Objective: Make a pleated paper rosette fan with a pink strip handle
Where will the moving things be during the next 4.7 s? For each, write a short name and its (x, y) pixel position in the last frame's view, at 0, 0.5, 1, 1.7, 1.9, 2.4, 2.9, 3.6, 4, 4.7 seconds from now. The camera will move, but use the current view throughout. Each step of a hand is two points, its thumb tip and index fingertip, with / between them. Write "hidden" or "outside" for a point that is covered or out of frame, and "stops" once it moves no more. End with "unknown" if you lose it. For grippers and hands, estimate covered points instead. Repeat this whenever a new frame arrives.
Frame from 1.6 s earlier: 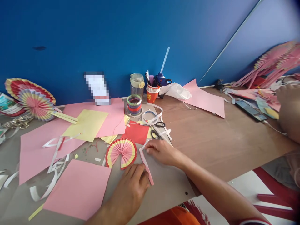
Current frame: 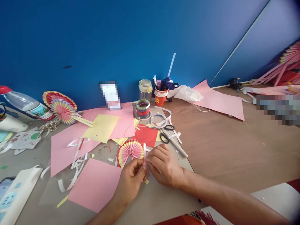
pink paper strip handle: (145, 160) (145, 162) (145, 162) (147, 165) (146, 162) (148, 166) (149, 166) (154, 175) (147, 176) (150, 181)
left hand: (147, 164)/(145, 172) (146, 166)/(146, 173) (147, 167)/(146, 174) (152, 168)/(148, 174) (150, 166)/(149, 170) (152, 168)/(150, 172) (153, 170)/(153, 169) (153, 168)/(154, 163) (148, 163)/(150, 166) (151, 168)/(148, 172)
right hand: (151, 161)/(147, 164) (148, 161)/(149, 165) (149, 162)/(149, 168) (152, 163)/(151, 167) (151, 160)/(149, 165) (154, 160)/(153, 164) (158, 157)/(157, 159) (156, 164)/(155, 169) (157, 167)/(154, 172) (159, 173)/(156, 177)

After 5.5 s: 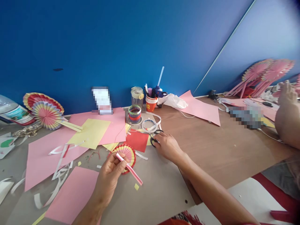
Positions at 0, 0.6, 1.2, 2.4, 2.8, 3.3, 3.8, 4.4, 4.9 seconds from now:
pink paper strip handle: (130, 169) (128, 168) (127, 170) (120, 167) (118, 169) (110, 169) (107, 170) (114, 180) (116, 167)
black-handled scissors: (153, 136) (154, 138) (157, 133) (138, 137) (138, 133) (115, 166) (116, 175) (131, 164) (131, 166)
left hand: (126, 159)/(124, 156) (126, 158)/(125, 157) (122, 157)/(123, 155) (114, 155)/(115, 154) (111, 157)/(113, 155) (99, 159)/(102, 155) (96, 159)/(99, 157) (103, 168)/(106, 163) (107, 157)/(107, 160)
right hand: (155, 142)/(154, 140) (157, 140)/(157, 142) (167, 135)/(161, 138) (145, 134)/(144, 143) (148, 133)/(146, 142) (129, 160)/(128, 176) (124, 176)/(122, 166) (130, 169)/(129, 163) (125, 182)/(130, 159)

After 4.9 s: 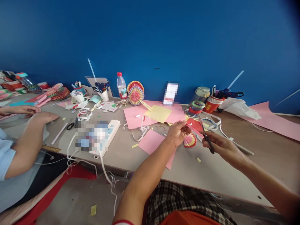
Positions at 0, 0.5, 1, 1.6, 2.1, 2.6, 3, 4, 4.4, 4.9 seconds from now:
pink paper strip handle: (193, 130) (191, 128) (192, 127) (197, 134) (196, 133) (195, 130) (200, 131) (208, 147) (207, 136) (202, 134)
black-handled scissors: (205, 134) (205, 136) (208, 133) (202, 134) (201, 132) (206, 123) (215, 119) (218, 119) stops
left hand: (188, 121)/(185, 124) (187, 119)/(184, 122) (189, 118)/(188, 118) (194, 122)/(192, 123) (196, 124)/(192, 123) (194, 120)/(193, 122) (197, 124)/(197, 126) (211, 140)/(206, 140) (208, 140)/(208, 139) (201, 134)/(200, 134)
right hand: (202, 141)/(199, 133) (203, 140)/(196, 129) (212, 141)/(201, 128) (205, 141)/(196, 131) (205, 137)/(196, 131) (208, 130)/(206, 123) (216, 125)/(210, 123) (206, 130)/(204, 132) (213, 128)/(207, 130) (214, 129)/(212, 134)

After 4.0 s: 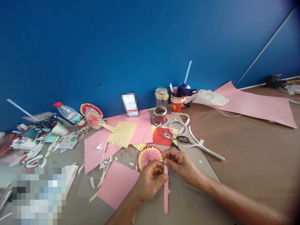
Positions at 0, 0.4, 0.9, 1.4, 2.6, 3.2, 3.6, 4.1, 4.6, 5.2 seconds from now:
pink paper strip handle: (166, 187) (164, 170) (160, 167) (151, 153) (164, 147) (165, 149) (169, 148) (168, 148) (165, 152) (166, 152)
left hand: (169, 174)/(167, 172) (166, 175)/(168, 170) (159, 167)/(160, 163) (149, 165)/(155, 162) (157, 165)/(160, 166) (157, 164)/(160, 164) stops
right hand: (162, 160)/(163, 160) (166, 159)/(165, 156) (169, 159)/(171, 162) (166, 152)/(169, 157) (163, 165)/(160, 168) (164, 164)/(160, 168) (165, 164)/(162, 168) (163, 164)/(162, 167) (160, 163)/(161, 166) (160, 164)/(161, 166)

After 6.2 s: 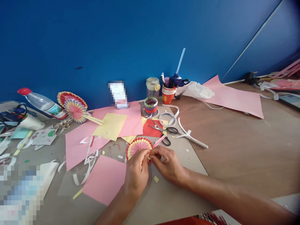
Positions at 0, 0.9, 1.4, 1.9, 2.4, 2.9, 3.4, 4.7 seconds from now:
pink paper strip handle: (158, 143) (154, 144) (153, 144) (153, 144) (151, 142) (162, 132) (172, 132) (175, 143)
pleated pink, yellow and red paper rosette: (140, 151) (140, 151) (140, 151) (140, 151) (140, 151) (140, 151) (140, 151) (136, 140)
short white tape backing strip: hidden hidden hidden hidden (144, 146) (145, 154) (139, 196) (139, 196)
left hand: (145, 154)/(151, 151) (146, 154)/(151, 152) (145, 155)/(151, 155) (146, 155)/(150, 156) (140, 148)/(139, 151) (138, 152)/(140, 156) (158, 171)/(158, 162) (122, 140)/(122, 135)
right hand: (152, 156)/(150, 158) (152, 155)/(154, 157) (152, 154)/(155, 156) (151, 156)/(154, 158) (162, 140)/(164, 143) (173, 128)/(175, 130) (186, 125)/(187, 127) (177, 133)/(177, 136)

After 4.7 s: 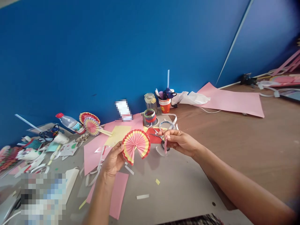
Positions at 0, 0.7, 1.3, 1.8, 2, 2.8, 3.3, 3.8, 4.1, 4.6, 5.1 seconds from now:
pink paper strip handle: (165, 145) (161, 150) (165, 159) (161, 165) (157, 164) (153, 159) (154, 159) (154, 160) (155, 161) (153, 159) (152, 158)
pleated pink, yellow and red paper rosette: (136, 145) (144, 140) (140, 141) (141, 141) (144, 142) (142, 142) (143, 143) (143, 143) (143, 143) stops
left hand: (125, 145)/(126, 142) (135, 144)/(141, 142) (139, 145)/(139, 144) (140, 146)/(141, 146) (143, 145)/(144, 145) (142, 146)/(142, 143) (142, 146)/(142, 143) (142, 146)/(142, 145) (142, 146)/(141, 143) stops
right hand: (166, 137)/(167, 139) (153, 141)/(156, 146) (159, 147)/(157, 145) (153, 153)/(149, 147) (148, 153)/(147, 148) (143, 146)/(146, 145) (143, 147)/(146, 145) (143, 147)/(145, 145) (142, 146)/(143, 144) (142, 145)/(144, 143) (140, 145)/(142, 143)

